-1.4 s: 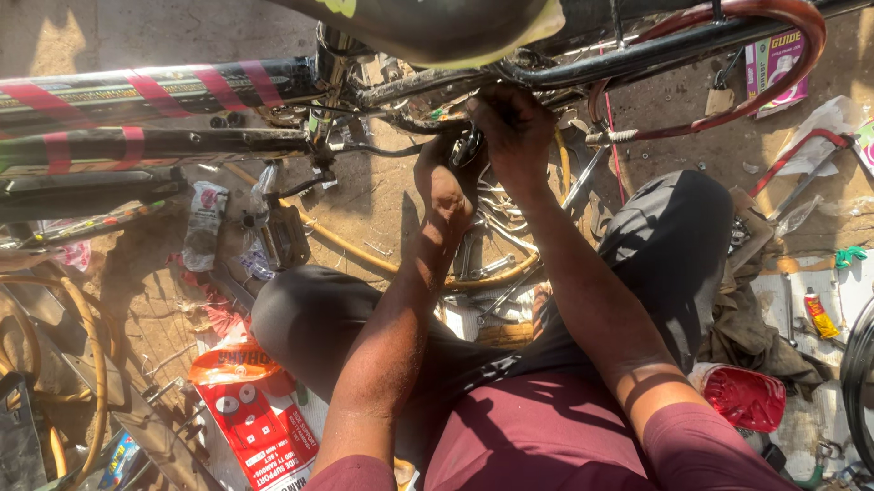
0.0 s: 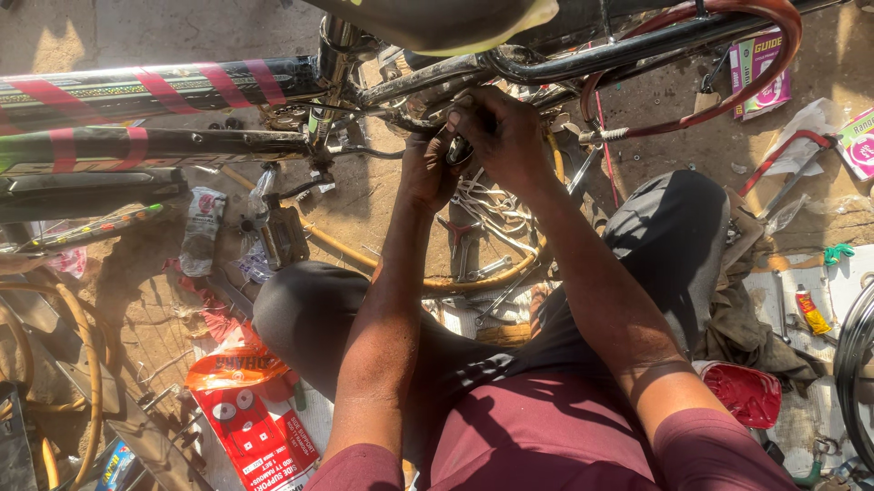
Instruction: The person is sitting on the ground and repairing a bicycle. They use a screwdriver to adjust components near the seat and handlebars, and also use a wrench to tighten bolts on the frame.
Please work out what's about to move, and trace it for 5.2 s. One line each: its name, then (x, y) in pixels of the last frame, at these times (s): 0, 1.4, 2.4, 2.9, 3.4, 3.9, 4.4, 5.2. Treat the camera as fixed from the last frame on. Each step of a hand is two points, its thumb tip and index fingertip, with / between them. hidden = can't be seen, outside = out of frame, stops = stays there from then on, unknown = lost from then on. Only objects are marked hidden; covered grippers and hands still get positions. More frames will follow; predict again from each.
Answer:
black brake caliper: (460, 142) (472, 122) stops
small steel bolt: hidden hidden (522, 172) (532, 169) (519, 162) (490, 150) (492, 149) (510, 152)
left hand: (440, 120)/(447, 113) (514, 154)/(517, 155) (502, 156)/(523, 150) (523, 167)/(526, 163) (496, 156)/(517, 155) (467, 148)/(483, 148) (469, 144)/(482, 151) (486, 146)/(504, 144)
right hand: (457, 114)/(456, 109) (526, 167)/(513, 159) (563, 168)/(541, 156) (561, 154)/(542, 169) (573, 153)/(532, 156) (558, 159)/(539, 141) (538, 179)/(535, 140) (534, 178)/(530, 146)

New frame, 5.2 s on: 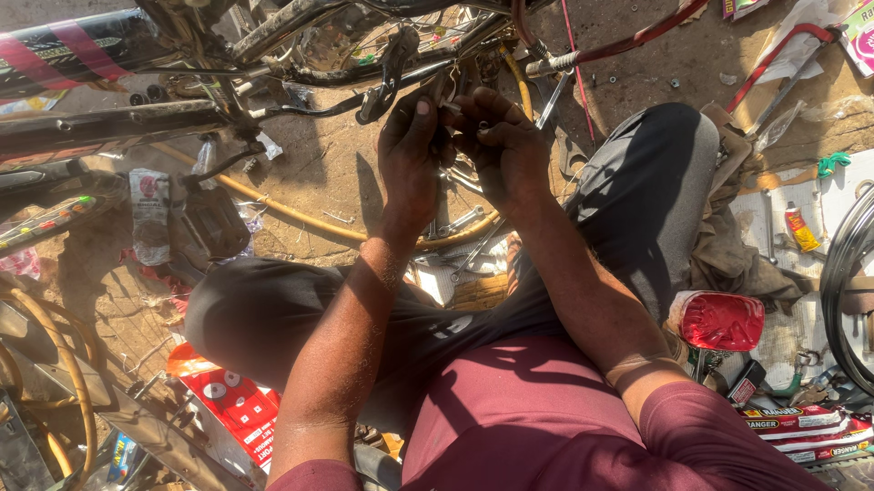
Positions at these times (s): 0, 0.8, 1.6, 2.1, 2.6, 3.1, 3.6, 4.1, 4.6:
small steel bolt: (449, 108) (446, 107) (451, 110) (457, 113) (465, 120) (472, 126) (460, 119) (482, 134) (465, 129)
left hand: (421, 103)/(442, 99) (415, 102)/(440, 99) (425, 103)/(444, 99) (430, 105)/(448, 90) (442, 107)/(463, 94) (462, 118)/(470, 98) (436, 106)/(454, 95) (471, 124)/(478, 115) (452, 123)/(463, 159)
right hand: (487, 132)/(478, 94) (491, 116)/(484, 75) (494, 126)/(495, 93) (491, 129)/(497, 96) (479, 130)/(477, 108) (482, 125)/(486, 114) (503, 119)/(491, 104) (494, 117)/(489, 99) (674, 85)/(676, 83)

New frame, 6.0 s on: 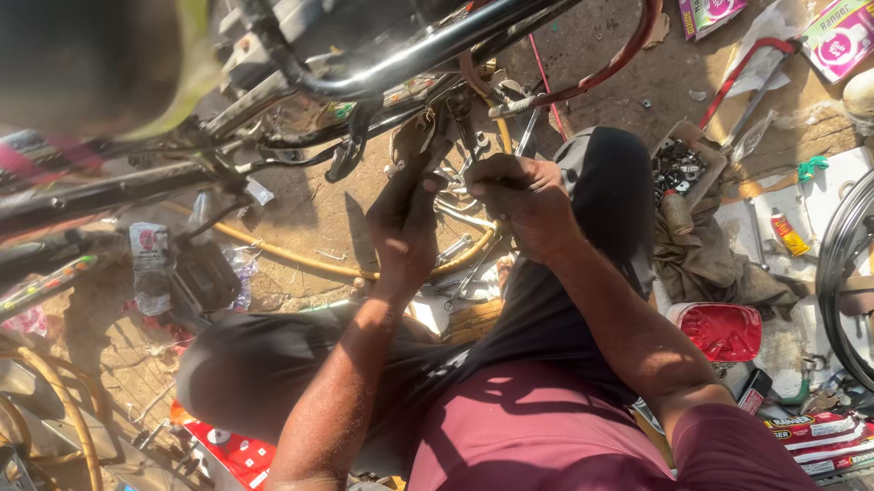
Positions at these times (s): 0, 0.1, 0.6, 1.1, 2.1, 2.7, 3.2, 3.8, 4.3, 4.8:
black brake caliper: (351, 140) (351, 140) (351, 140) (351, 140) (351, 140) (330, 134) (340, 134) (338, 141) (332, 140) (326, 136)
small steel bolt: (452, 185) (447, 189) (440, 182) (441, 179) (415, 165) hidden hidden hidden hidden hidden
left hand: (429, 182)/(427, 154) (429, 185)/(428, 158) (427, 185)/(431, 161) (423, 185)/(435, 165) (392, 172)/(396, 146) (332, 167)/(273, 143) (336, 163)/(277, 135) (352, 188)/(344, 169) (349, 179)/(340, 161) (339, 168)/(327, 151)
right hand: (474, 192)/(470, 178) (465, 197)/(463, 180) (448, 190)/(452, 177) (442, 191)/(447, 172) (421, 145)/(412, 145) (397, 63)/(401, 80) (389, 79)/(400, 76) (379, 95)/(385, 83) (369, 86)/(374, 79) (373, 85)/(376, 76)

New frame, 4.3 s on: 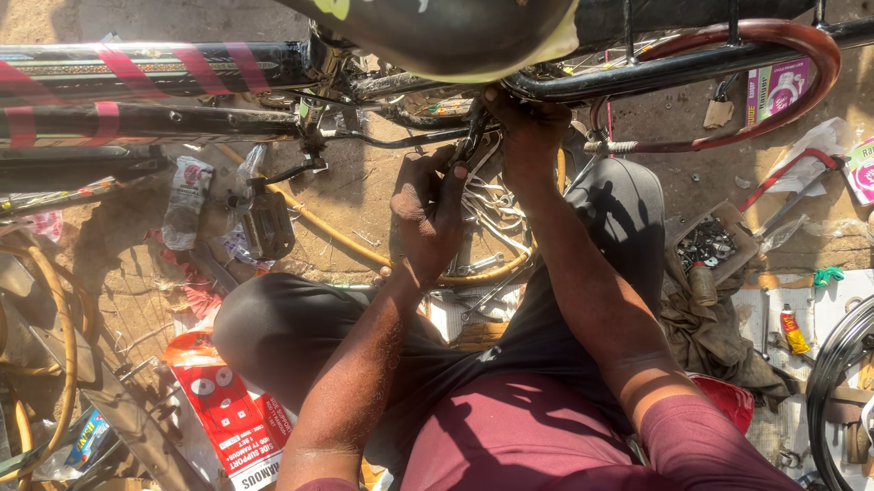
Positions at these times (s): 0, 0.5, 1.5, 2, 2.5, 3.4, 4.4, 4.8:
black brake caliper: (472, 134) (470, 127) (460, 128) (438, 100) (429, 104) (442, 83) (433, 87) (428, 85)
left hand: (460, 172)/(453, 154) (457, 160)/(451, 141) (443, 150)/(386, 119) (427, 111)/(409, 111) (425, 115)/(402, 120) (428, 92)/(419, 111) (418, 105)/(403, 94) (419, 110)/(396, 110)
right hand: (492, 93)/(497, 88) (494, 93)/(499, 86) (491, 98)/(496, 88) (492, 89)/(496, 88) (492, 99)/(497, 96) (489, 87)/(485, 75) (496, 76)/(489, 87) (513, 151)/(518, 138)

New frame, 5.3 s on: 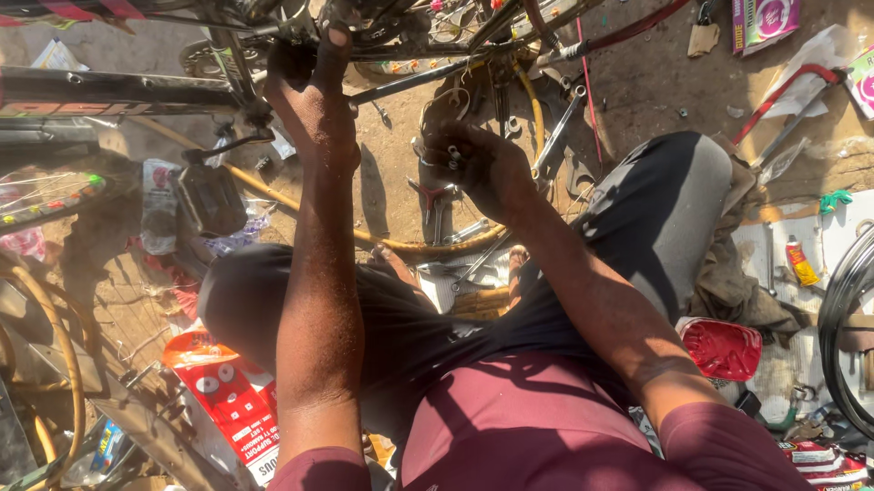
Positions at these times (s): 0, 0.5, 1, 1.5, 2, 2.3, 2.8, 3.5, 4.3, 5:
black brake caliper: (341, 14) (329, 26) (331, 26) (343, 24) (343, 21) (350, 21) (353, 18) (347, 19) (335, 11) (324, 4)
handful of small metal nuts: (453, 157) (433, 153) hidden hidden hidden hidden hidden hidden hidden hidden
left hand: (339, 44)/(324, 72) (339, 52)/(324, 74) (335, 54)/(320, 60) (343, 48)/(332, 65) (343, 47)/(327, 50) (348, 55)/(313, 53) (350, 53)/(325, 51) (342, 43)/(326, 46) (321, 61)/(342, 40) outside/(344, 24)
right hand: (474, 132)/(447, 134) (436, 164)/(424, 130) (421, 142)/(416, 133) (364, 116)/(345, 85) (382, 98)/(381, 86) (416, 60)/(422, 51) (409, 55)/(419, 46) (411, 36)/(403, 40) (425, 184)/(419, 175) (425, 136)/(415, 128)

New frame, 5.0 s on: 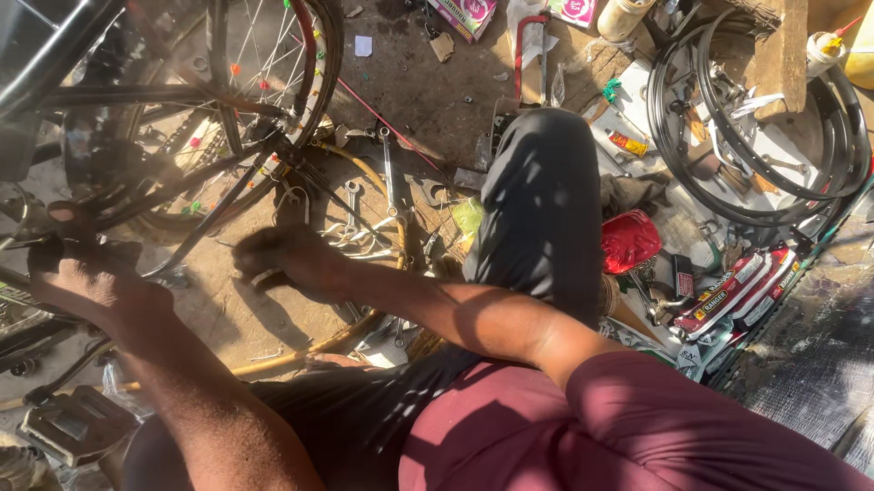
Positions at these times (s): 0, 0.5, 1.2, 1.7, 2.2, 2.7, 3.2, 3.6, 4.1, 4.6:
black brake caliper: (68, 225) hidden hidden (42, 228) (42, 236) (33, 239) (29, 242) (21, 242) stops
left hand: (56, 215)/(106, 224) (75, 261)/(74, 243) (88, 269)/(43, 257) (85, 248)/(92, 227) (93, 252)/(98, 250) (66, 256)/(76, 244) (31, 263)/(66, 243) (53, 280)/(76, 247) (52, 262)/(68, 248) (48, 281)/(67, 249)
right hand: (249, 257)/(239, 256) (198, 215)/(200, 209) (173, 212)/(175, 206) (153, 209)/(159, 202) (159, 203)/(158, 196) (153, 202)/(136, 200) (219, 265)/(223, 268) (266, 305)/(254, 309) (228, 303)/(230, 305) (215, 303)/(216, 297)

